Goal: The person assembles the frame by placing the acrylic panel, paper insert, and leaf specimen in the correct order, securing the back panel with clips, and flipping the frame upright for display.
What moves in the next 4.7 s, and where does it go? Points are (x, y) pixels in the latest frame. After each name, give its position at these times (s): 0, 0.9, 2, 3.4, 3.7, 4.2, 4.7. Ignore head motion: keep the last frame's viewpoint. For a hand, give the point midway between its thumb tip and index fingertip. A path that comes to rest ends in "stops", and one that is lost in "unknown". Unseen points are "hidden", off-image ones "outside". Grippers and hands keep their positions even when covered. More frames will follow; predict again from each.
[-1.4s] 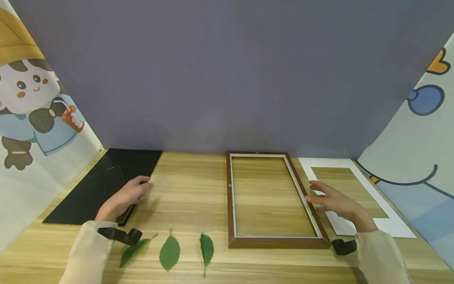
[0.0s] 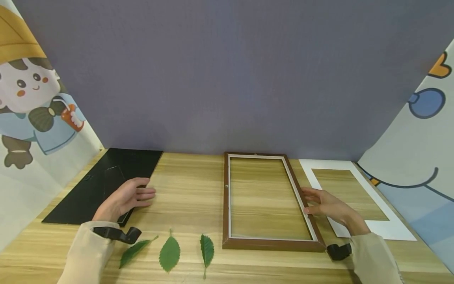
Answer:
clear acrylic panel: (184, 190) (184, 190) (183, 186) (184, 182) stops
left hand: (146, 181) (149, 181) (145, 170) (159, 167) (163, 169) (167, 170) (160, 169)

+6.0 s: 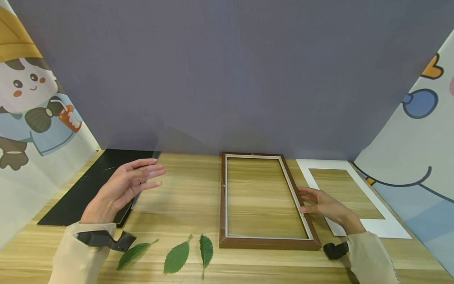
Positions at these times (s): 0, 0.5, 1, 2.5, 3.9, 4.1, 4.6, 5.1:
clear acrylic panel: (182, 175) (193, 175) (203, 175) (222, 176) (237, 175) (239, 176) (246, 180) (251, 182)
left hand: (154, 167) (166, 173) (174, 176) (190, 182) (207, 179) (210, 180) (220, 183) (225, 185)

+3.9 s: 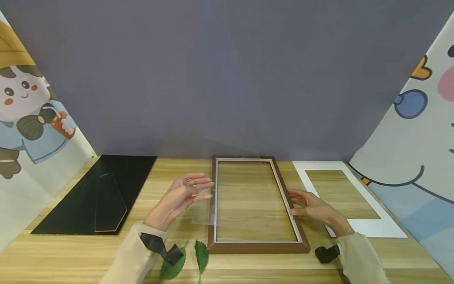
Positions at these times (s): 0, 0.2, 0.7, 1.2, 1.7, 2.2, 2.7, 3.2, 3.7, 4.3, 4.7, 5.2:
clear acrylic panel: (233, 178) (235, 179) (243, 183) (248, 185) (250, 188) (252, 191) (251, 195) stops
left hand: (203, 183) (207, 184) (216, 186) (221, 188) (224, 190) (226, 192) (226, 194) (222, 196) stops

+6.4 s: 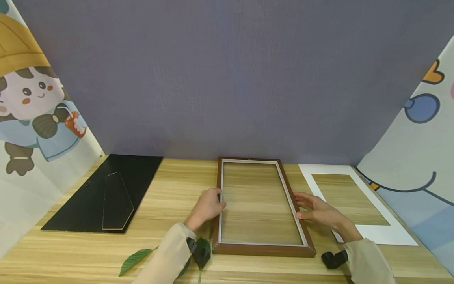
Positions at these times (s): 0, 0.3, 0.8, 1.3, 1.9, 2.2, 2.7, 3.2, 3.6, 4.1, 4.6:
left hand: (225, 199) (224, 199) (224, 198) (224, 197) (223, 201) (218, 205) (215, 210) stops

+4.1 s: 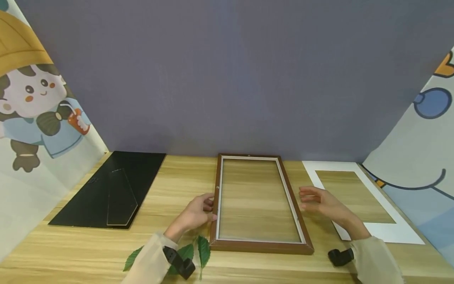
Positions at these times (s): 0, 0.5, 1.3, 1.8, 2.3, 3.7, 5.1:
right hand: (304, 198) (312, 198) (332, 203) (343, 204) (350, 205) (369, 204) unknown

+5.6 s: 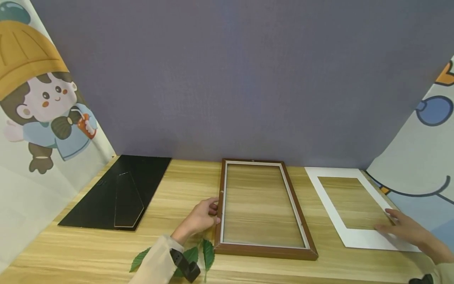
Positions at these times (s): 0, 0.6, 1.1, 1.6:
white paper mat insert: (353, 201) (342, 201) stops

